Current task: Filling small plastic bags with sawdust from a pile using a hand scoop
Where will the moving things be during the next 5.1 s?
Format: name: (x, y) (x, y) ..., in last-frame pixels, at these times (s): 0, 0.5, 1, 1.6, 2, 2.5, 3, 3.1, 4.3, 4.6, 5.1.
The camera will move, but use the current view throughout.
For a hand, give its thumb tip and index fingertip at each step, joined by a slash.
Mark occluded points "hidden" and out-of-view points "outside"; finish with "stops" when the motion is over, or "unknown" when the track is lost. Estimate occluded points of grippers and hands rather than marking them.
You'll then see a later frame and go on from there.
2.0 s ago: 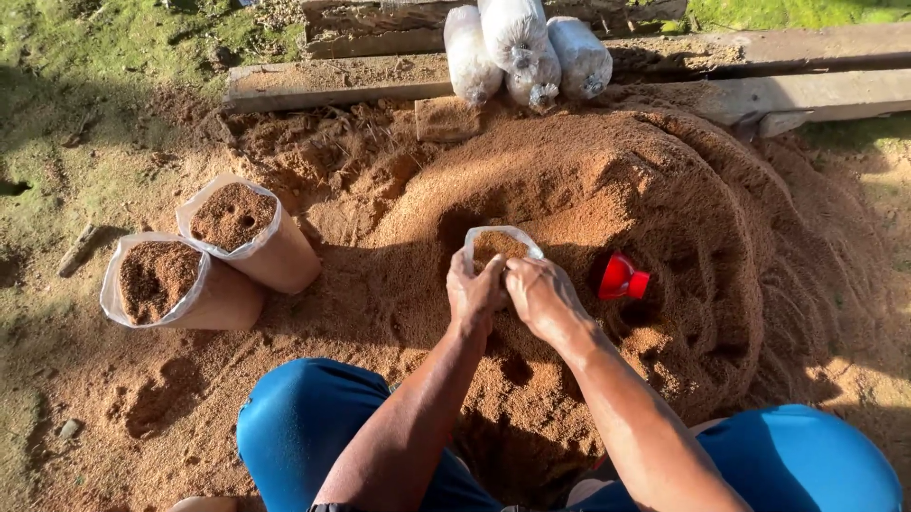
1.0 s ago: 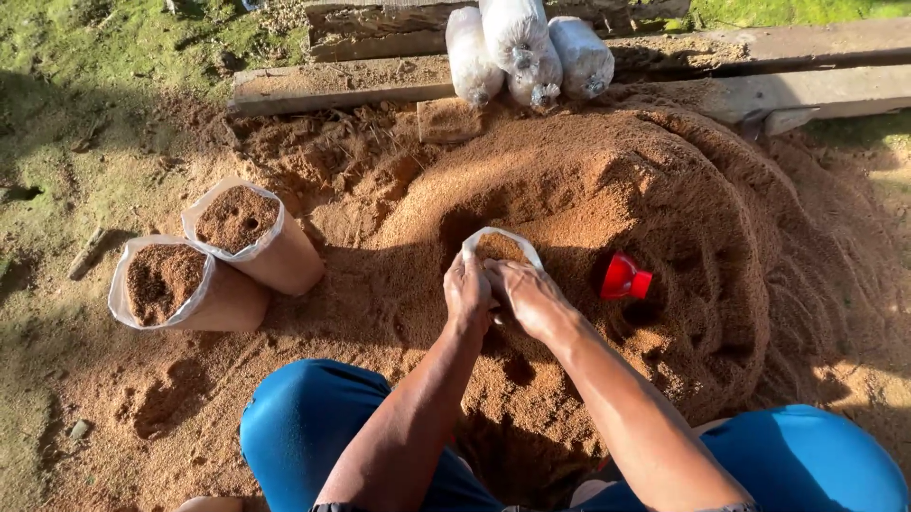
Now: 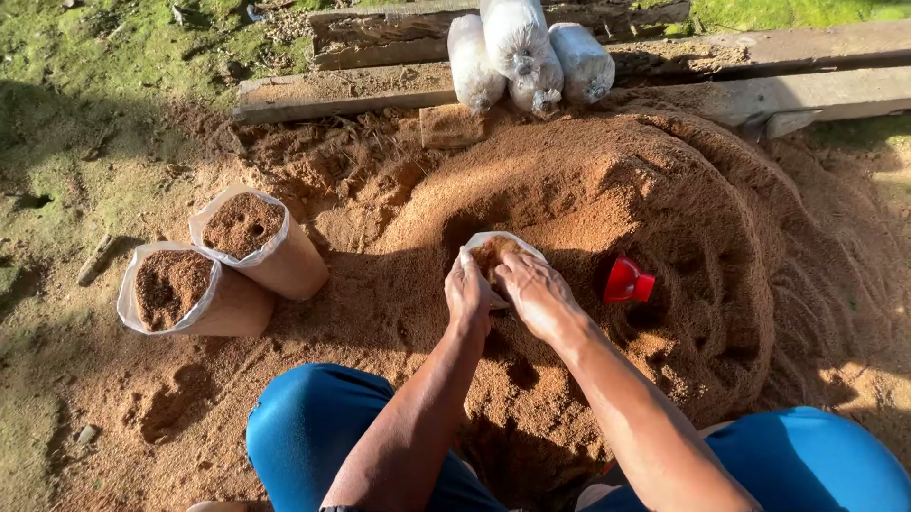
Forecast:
open plastic bag of sawdust: (501, 262) (501, 257) (502, 258) (516, 250) (527, 247) (520, 245) (527, 251) (522, 251) (498, 250) (500, 255) (503, 256)
red plastic scoop: (626, 283) (626, 283) (642, 275) (650, 295) (634, 252) (553, 243) (635, 268) (629, 267) (673, 302) stops
left hand: (463, 250)/(464, 250) (474, 253)/(463, 250) (468, 254)/(458, 250) (501, 258)/(495, 269) (508, 258)/(505, 263) (513, 256)/(510, 261) (502, 257)/(501, 261) (495, 255)/(496, 258) (474, 265)/(476, 268) (476, 257)/(471, 255) (468, 251)/(471, 240)
right hand: (500, 283)/(501, 272) (537, 259)/(544, 271) (623, 269)/(664, 273) (653, 275)/(657, 287) (649, 253)/(639, 253) (532, 269)/(583, 215) (607, 267)/(670, 261) (588, 271)/(645, 242) (504, 273)/(498, 269) (508, 281)/(497, 274) (519, 286)/(502, 273)

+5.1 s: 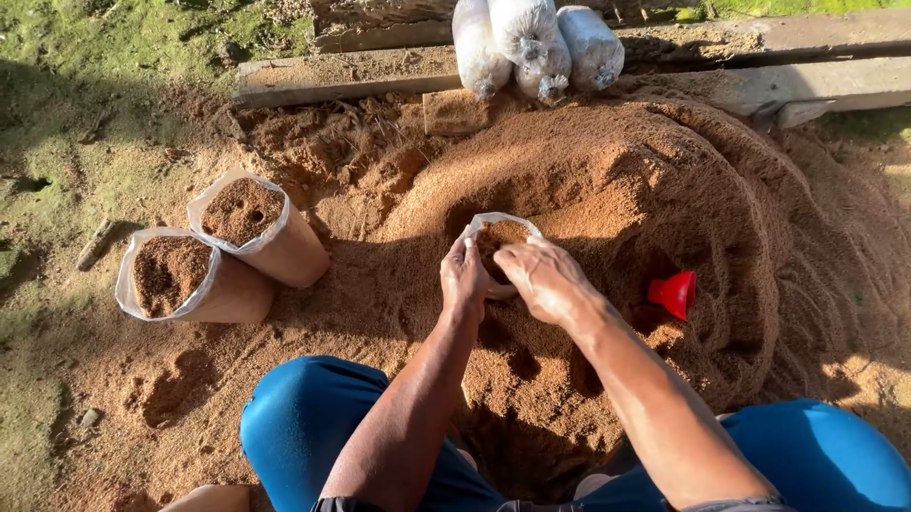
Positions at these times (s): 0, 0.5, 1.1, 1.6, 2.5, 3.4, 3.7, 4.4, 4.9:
open plastic bag of sawdust: (503, 247) (503, 248) (505, 256) (523, 274) (513, 264) (509, 249) stops
left hand: (467, 242)/(471, 230) (473, 244)/(468, 236) (479, 252)/(474, 243) (516, 263)/(503, 251) (490, 261)/(467, 260) (480, 254)/(478, 263) (478, 252)/(477, 263) (482, 241)/(478, 258) (487, 242)/(480, 259)
right hand: (519, 277)/(502, 264) (517, 274)/(511, 279) (523, 230)/(534, 221) (530, 252)/(522, 238) (533, 242)/(531, 239) (516, 282)/(503, 264) (518, 284)/(503, 272) (605, 233)/(610, 232) (677, 284)/(693, 290)

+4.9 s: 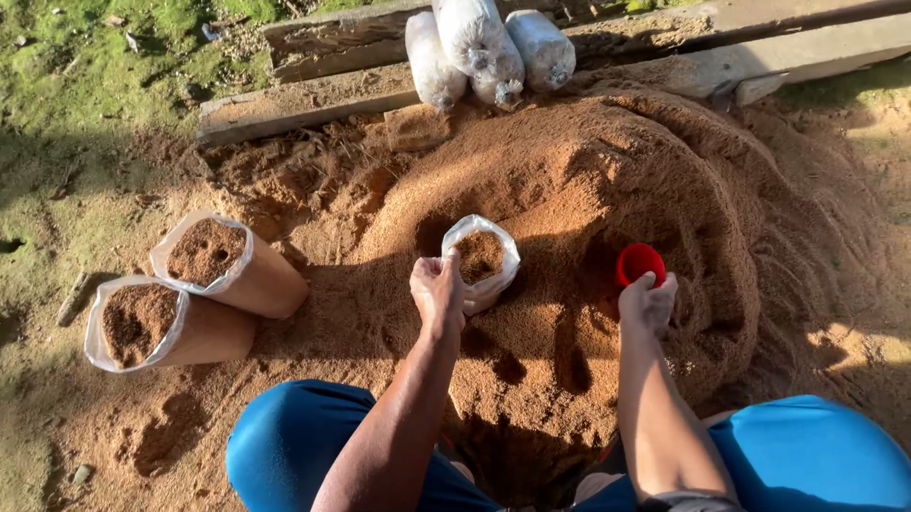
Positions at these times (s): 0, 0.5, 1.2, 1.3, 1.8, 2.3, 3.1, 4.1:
open plastic bag of sawdust: (480, 257) (481, 257) (480, 253) (481, 250) (485, 244) (493, 243) (490, 245) (491, 265)
red plastic scoop: (641, 267) (611, 267) (652, 259) (628, 254) (617, 258) (590, 228) (606, 236) (668, 299)
left hand: (455, 252)/(451, 270) (453, 250)/(448, 267) (467, 264)/(441, 264) (467, 265)/(440, 264) (471, 254)/(444, 256) (473, 247)/(454, 248) (463, 249)/(455, 254) (459, 273)/(458, 257)
right hand: (650, 272)/(668, 277) (619, 264)/(634, 275) (629, 262)/(671, 273) (606, 260)/(648, 264) (613, 249)/(626, 261) (599, 229)/(597, 234) (583, 241)/(640, 240) (527, 249)/(529, 249)

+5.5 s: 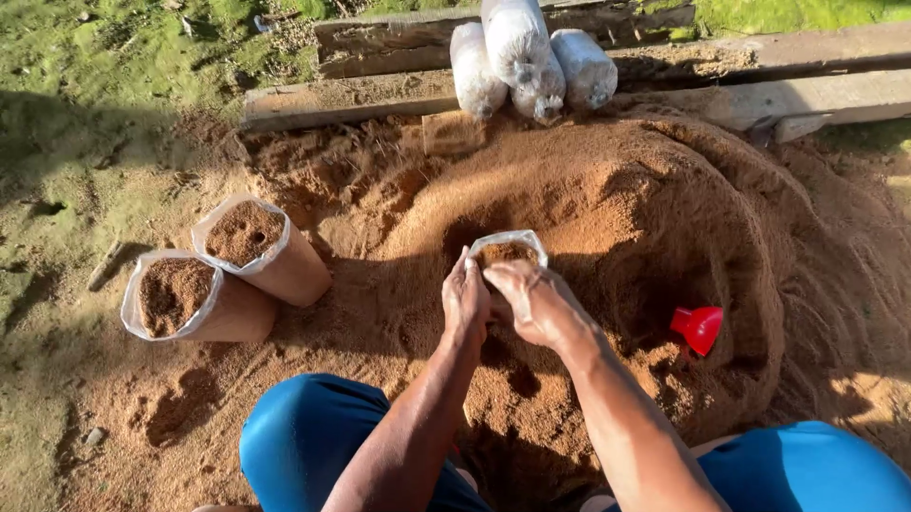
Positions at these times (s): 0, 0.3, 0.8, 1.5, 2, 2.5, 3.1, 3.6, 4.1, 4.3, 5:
red plastic scoop: (699, 327) (699, 327) (699, 327) (699, 327) (699, 327) (699, 327) (699, 327) (699, 327) (692, 319) (677, 297) (664, 287)
left hand: (467, 254)/(467, 244) (468, 256)/(470, 243) (474, 254)/(476, 238) (472, 252)/(469, 245) (474, 254)/(462, 240) (469, 255)/(469, 245) (479, 249)/(481, 239) (475, 247)/(475, 236) (478, 245)/(476, 232) (481, 245)/(479, 230) (484, 240)/(483, 229)
right hand: (513, 291)/(508, 279) (511, 274)/(507, 263) (500, 277)/(493, 279) (500, 277)/(492, 280) (520, 280)/(517, 286) (497, 286)/(490, 284) (505, 286)/(506, 275) (519, 273)/(516, 263) (727, 328)/(707, 340) (687, 298)/(703, 304) (676, 284)/(685, 296)

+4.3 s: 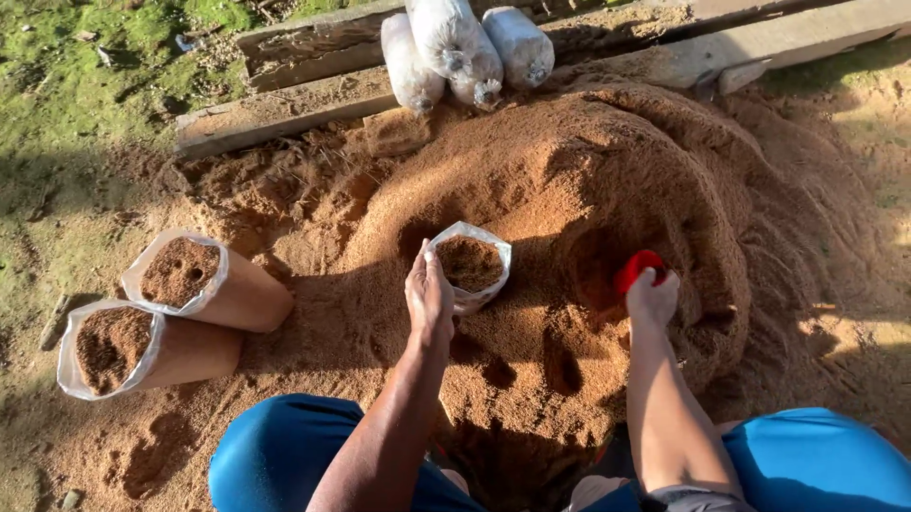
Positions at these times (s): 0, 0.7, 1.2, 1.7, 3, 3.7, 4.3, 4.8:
open plastic bag of sawdust: (468, 265) (469, 262) (468, 263) (472, 257) (480, 249) (479, 265) (475, 270) (473, 274)
red plastic scoop: (641, 272) (624, 265) (678, 233) (621, 241) (549, 221) (640, 299) stops
left hand: (427, 253)/(425, 237) (428, 248)/(428, 236) (433, 249)/(423, 240) (452, 256)/(422, 245) (463, 261)/(440, 225) (463, 266)/(445, 244) (446, 280)/(450, 257) (445, 278)/(421, 267)
right hand: (651, 271)/(668, 274) (635, 259)/(647, 269) (659, 237)/(690, 244) (598, 245)/(628, 238) (527, 248)/(572, 218) (503, 246)/(512, 238) (493, 262)/(491, 246) (511, 245)/(499, 247)

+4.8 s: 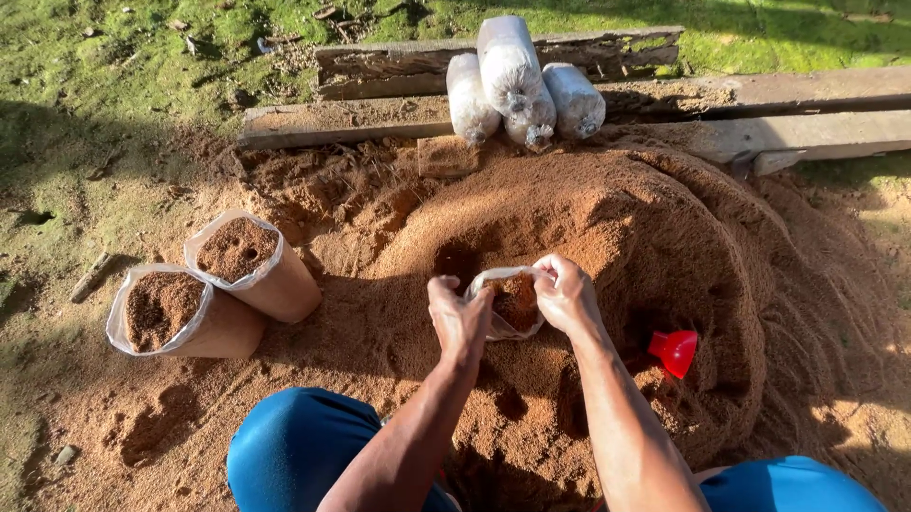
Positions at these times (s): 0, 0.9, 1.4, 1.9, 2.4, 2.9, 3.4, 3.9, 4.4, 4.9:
open plastic bag of sawdust: (508, 302) (506, 287) (498, 285) (491, 281) (498, 294) (499, 285) (495, 279) (498, 286) stops
left hand: (483, 300)/(461, 286) (478, 279)/(479, 268) (477, 287)/(464, 272) (474, 278)/(473, 262) (472, 284)/(453, 265) (469, 277)/(468, 263) (465, 271)/(466, 255) (473, 279)/(458, 261) (465, 271)/(461, 267) (464, 277)/(461, 270)
right hand: (547, 281)/(536, 281) (515, 318)/(487, 301) (506, 304)/(505, 314) (513, 290)/(519, 300) (537, 271)/(532, 271) (508, 308)/(500, 311) (498, 304)/(488, 280) (523, 271)/(531, 258) (512, 291)/(520, 263) (618, 273)/(619, 268)

